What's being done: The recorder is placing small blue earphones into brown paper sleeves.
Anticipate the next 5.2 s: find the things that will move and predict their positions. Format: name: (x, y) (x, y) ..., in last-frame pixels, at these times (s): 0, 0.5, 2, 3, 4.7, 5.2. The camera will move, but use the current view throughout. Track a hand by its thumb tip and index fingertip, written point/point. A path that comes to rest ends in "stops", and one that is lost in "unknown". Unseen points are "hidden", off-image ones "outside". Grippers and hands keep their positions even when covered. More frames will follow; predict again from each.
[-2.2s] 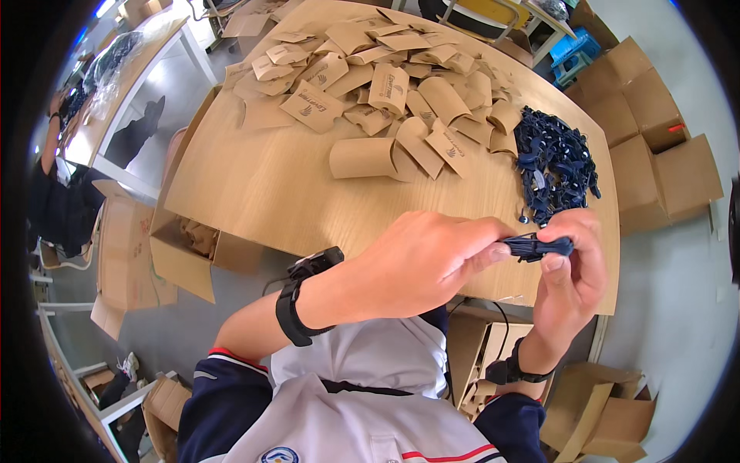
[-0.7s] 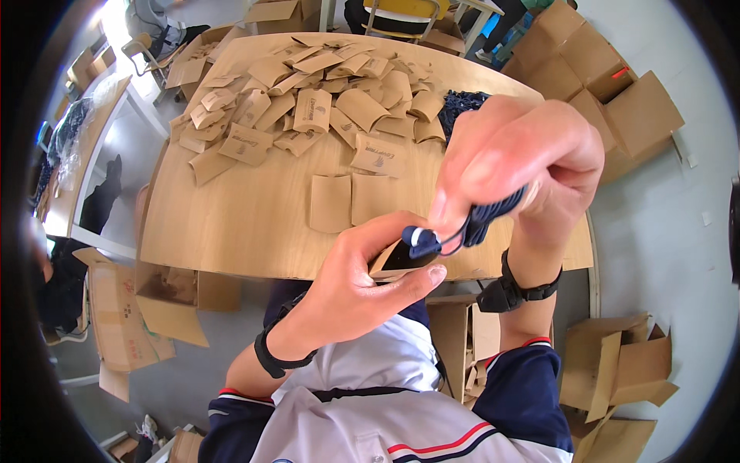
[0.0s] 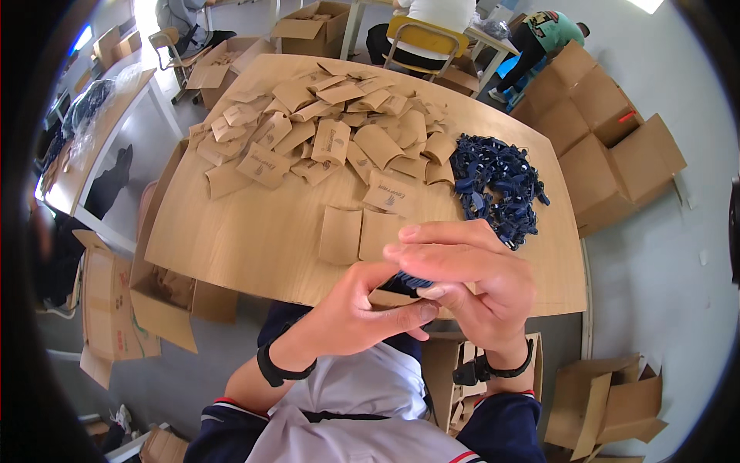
blue coiled earphones: (410, 281) (393, 290) (381, 300) hidden hidden hidden
brown paper sleeve: (395, 299) (385, 299) (372, 302) (426, 245) (466, 295) (436, 325)
left hand: (434, 310)/(438, 280) (415, 317)/(423, 300) (393, 324)/(402, 312) (422, 295)/(416, 244) (429, 347)/(437, 321) (415, 323)/(452, 307)
right hand: (428, 281)/(408, 264) (406, 297)/(396, 274) (402, 320)/(388, 297) (436, 300)/(452, 288) (433, 319)/(424, 286) (437, 311)/(443, 281)

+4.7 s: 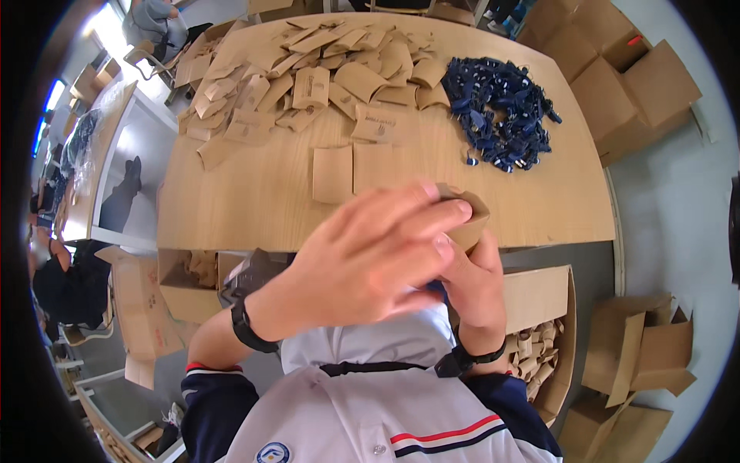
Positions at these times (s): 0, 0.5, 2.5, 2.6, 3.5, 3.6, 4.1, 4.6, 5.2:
brown paper sleeve: (462, 218) (437, 256) (488, 293) (490, 292) hidden hidden hidden hidden hidden
blue coiled earphones: hidden hidden hidden hidden hidden hidden (513, 61) (493, 100) (437, 150)
left hand: (431, 282)/(431, 250) (413, 257)/(446, 231) (455, 300)/(473, 264) (457, 291)/(475, 240) (377, 235)/(385, 194) (375, 232)/(377, 194) (372, 231)/(376, 195) (471, 120)/(467, 97) (421, 135)/(442, 129)
right hand: (427, 248)/(415, 213) (439, 241)/(441, 207) (493, 351)/(452, 326) (512, 340)/(459, 320) (582, 288)/(609, 274) (573, 205)/(577, 188) (502, 60)/(501, 51) (572, 26)/outside (444, 149)/(446, 125)

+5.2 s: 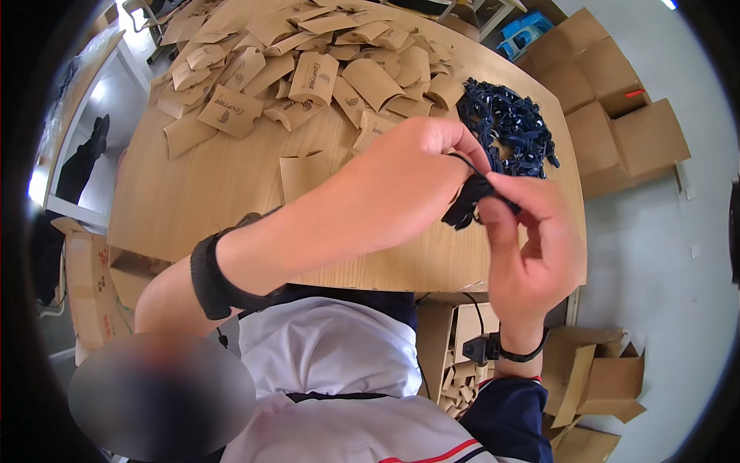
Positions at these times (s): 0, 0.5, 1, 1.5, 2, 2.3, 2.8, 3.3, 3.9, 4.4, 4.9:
blue coiled earphones: (472, 197) (487, 222) (504, 223) (509, 180) (487, 313) (340, 284) hidden hidden hidden hidden hidden
brown paper sleeve: (304, 176) (304, 176) (304, 176) (279, 193) (398, 274) (367, 271) (353, 271) (338, 234) (407, 210) (449, 264) (462, 305)
left hand: (456, 174)/(474, 168) (489, 233)/(452, 221) (364, 256)/(396, 213) (284, 204)/(303, 182) (402, 315)/(411, 271) (402, 306)/(409, 263) (370, 287)/(376, 260) (328, 220)/(375, 211) (430, 356)/(437, 296) (486, 369)/(467, 359) (476, 382)/(440, 335)
right hand: (481, 198)/(498, 176) (499, 233)/(501, 194) (539, 236)/(541, 185) (530, 198)/(556, 125) (484, 352)/(553, 319) (393, 338)/(361, 266) (369, 283)/(356, 262) (362, 290)/(375, 234) (426, 323)/(434, 302) (485, 365)/(435, 240) (434, 383)/(424, 336)

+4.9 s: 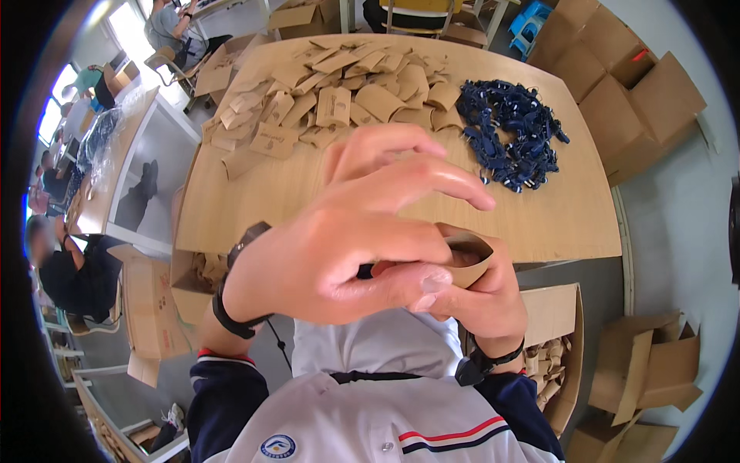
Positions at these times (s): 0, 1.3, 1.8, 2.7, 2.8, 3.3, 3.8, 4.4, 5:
brown paper sleeve: (460, 257) (469, 240) (429, 204) (461, 251) (469, 266) (444, 295) (446, 220) (546, 262) hidden
left hand: (441, 284)/(419, 258) (438, 246)/(457, 234) (434, 220)/(447, 181) (437, 228)/(458, 227) (439, 253)/(461, 260) (444, 298)/(458, 294) (447, 250)/(451, 229) (544, 300)/(557, 277) (491, 372)/(499, 363)
right hand: (414, 293)/(404, 256) (462, 231)/(459, 194) (442, 228)/(446, 227) (435, 246)/(437, 218) (433, 276)/(444, 246) (445, 340)/(417, 311) (476, 231)/(456, 210) (571, 296)/(571, 288) (591, 316)/(598, 304)

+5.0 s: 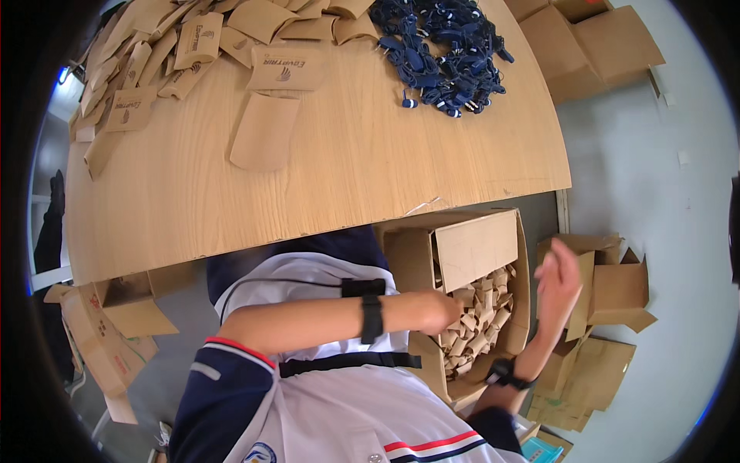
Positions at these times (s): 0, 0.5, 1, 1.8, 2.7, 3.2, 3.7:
blue coiled earphones: hidden (400, 45) outside outside outside outside (464, 1)
blue earphones with two-pin plug: hidden hidden hidden outside (401, 55) (338, 131) (338, 131)
left hand: (441, 320)/(448, 308) (393, 325)/(422, 311) outside outside (443, 0)/outside outside (370, 15)/outside
right hand: (549, 258)/(554, 243) (399, 50)/(399, 32) outside outside outside outside outside

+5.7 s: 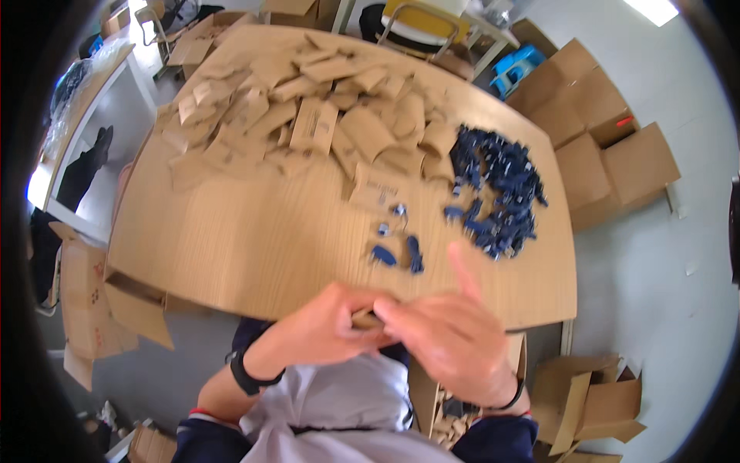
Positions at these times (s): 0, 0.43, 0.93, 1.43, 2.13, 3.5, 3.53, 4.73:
brown paper sleeve: (367, 318) (370, 337) (410, 278) (388, 283) (444, 317) (410, 341) (408, 344) (448, 344)
left hand: (401, 329)/(406, 313) (376, 357)/(393, 334) (397, 272)/(441, 262) (394, 362)/(418, 359) (415, 349)/(390, 333) (393, 355)/(462, 320) (397, 363)/(465, 322) (434, 331)/(455, 337)
right hand: (406, 333)/(391, 304) (386, 345)/(376, 327) (390, 335)/(405, 322) (442, 383)/(443, 355) (394, 348)/(392, 314) (433, 331)/(432, 308) (435, 330)/(435, 311) (414, 345)/(426, 317)

